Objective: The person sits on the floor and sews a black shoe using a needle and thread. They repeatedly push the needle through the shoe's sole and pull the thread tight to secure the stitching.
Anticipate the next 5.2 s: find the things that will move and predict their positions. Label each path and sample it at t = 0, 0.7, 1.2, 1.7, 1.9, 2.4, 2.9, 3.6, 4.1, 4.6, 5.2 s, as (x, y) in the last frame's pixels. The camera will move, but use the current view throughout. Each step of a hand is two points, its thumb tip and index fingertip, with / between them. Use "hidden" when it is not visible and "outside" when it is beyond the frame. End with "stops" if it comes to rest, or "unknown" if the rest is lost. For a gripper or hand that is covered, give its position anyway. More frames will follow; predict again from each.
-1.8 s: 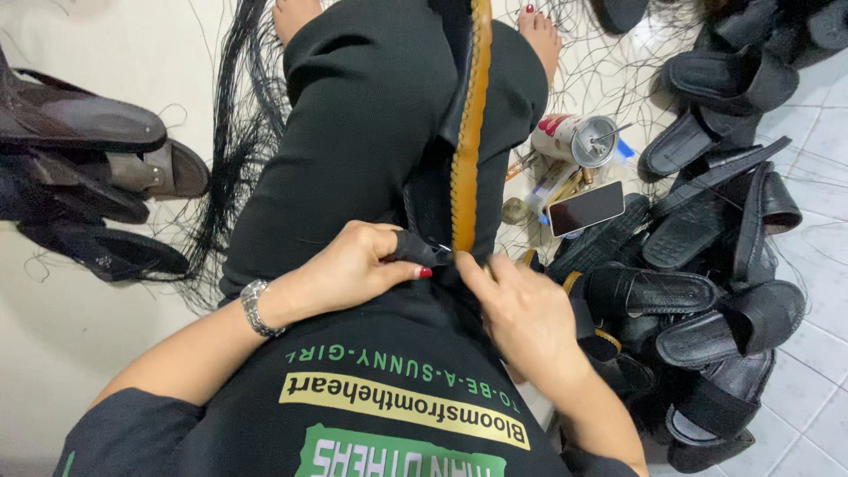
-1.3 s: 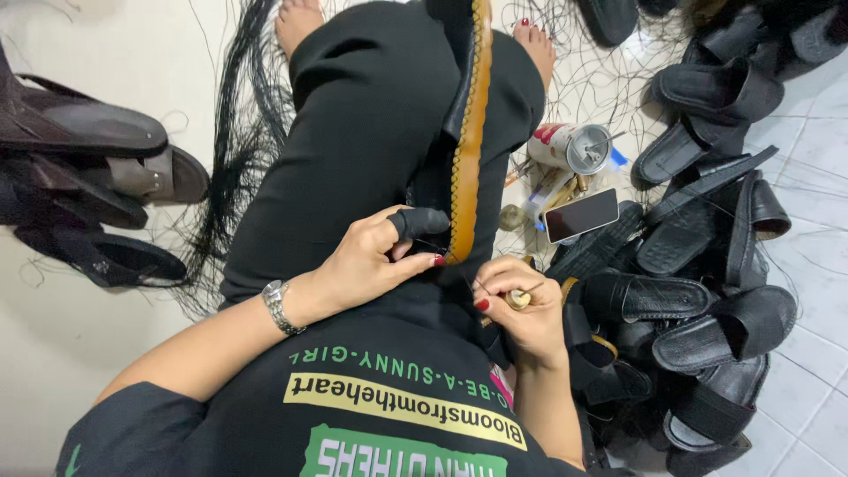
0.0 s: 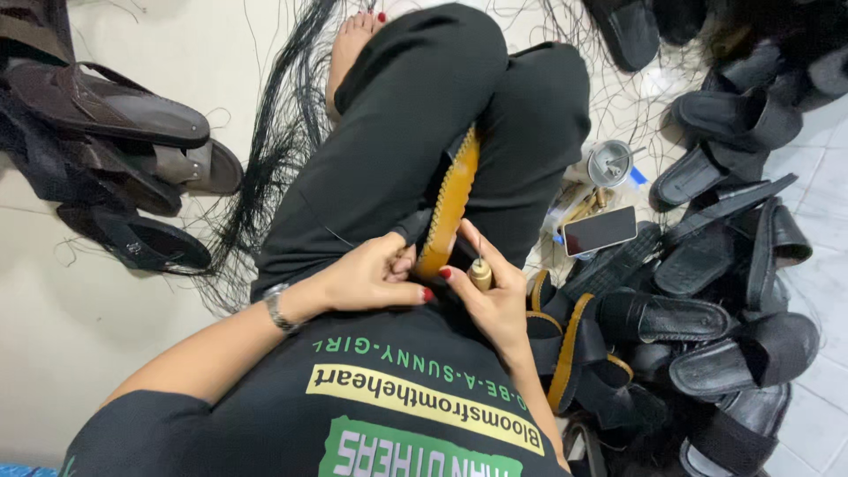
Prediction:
black sandal with tan sole: (448, 205) (446, 195) (445, 197) (439, 201) (441, 201) (435, 197) (432, 196) (429, 189) (432, 197) (431, 195) (417, 187)
wooden-handled sewing awl: (480, 270) (452, 268) (462, 268) (549, 281) (460, 278) (432, 257) (420, 242) (424, 246) (427, 248) (416, 246) (442, 296)
black stitching thread: (339, 238) (415, 232) (419, 256) (358, 227) hidden hidden hidden hidden (371, 250) (388, 246) (410, 259)
left hand: (425, 293)/(406, 273) (431, 242)/(419, 248) (418, 258)/(409, 255) (359, 255)/(298, 214) (438, 298)/(404, 230) (421, 256)/(394, 251) (408, 248)/(391, 246) (407, 248)/(393, 248) (346, 251)/(347, 240) (384, 259)/(379, 240) (381, 244)/(371, 240)
right hand: (442, 268)/(467, 221) (426, 267)/(453, 224) (428, 267)/(460, 221) (545, 298)/(552, 261) (471, 292)/(460, 259) (443, 273)/(428, 246) (420, 255)/(415, 225) (418, 246)/(404, 212) (425, 254)/(431, 219) (414, 258)/(413, 243) (460, 295)/(437, 271)

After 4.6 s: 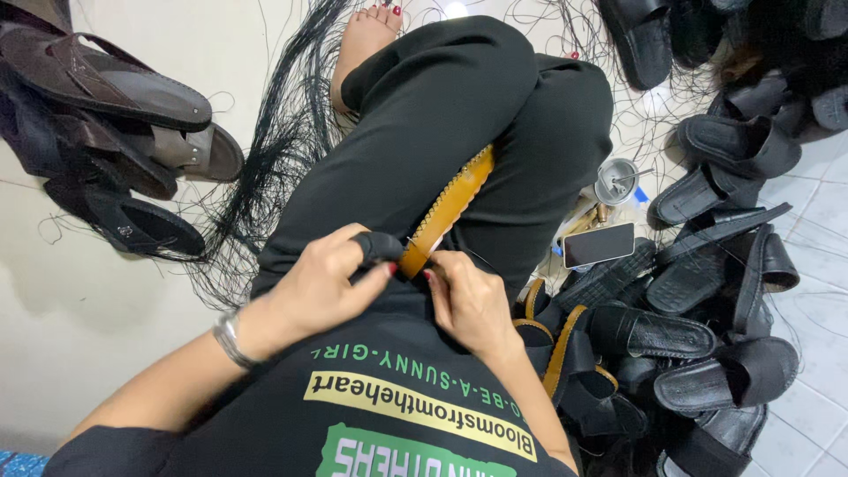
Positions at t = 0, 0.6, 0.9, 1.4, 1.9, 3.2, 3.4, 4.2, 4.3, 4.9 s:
wooden-handled sewing awl: (429, 261) (454, 315) (460, 285) (473, 288) (680, 379) (433, 269) (426, 260) (427, 256) stops
black stitching thread: (398, 256) (419, 271) (435, 258) (462, 257) (466, 260) (321, 235) (321, 235) (363, 236) (368, 236) (402, 236)
left hand: (397, 273)/(393, 254) (395, 258)/(385, 254) (398, 254)/(393, 258) (412, 261)/(402, 214) (402, 256)/(380, 239) (414, 264)/(385, 268) (413, 260)/(379, 268) (406, 255)/(379, 253) (406, 259)/(378, 253) (394, 252)/(392, 234)
right hand: (426, 273)/(427, 258) (471, 314)/(450, 289) (465, 295)/(457, 280) (474, 299)/(468, 293) (757, 407)/(770, 397) (443, 281)/(425, 253) (427, 271)/(416, 247) (409, 257)/(408, 241) (415, 261)/(417, 242) (425, 267)/(425, 254)

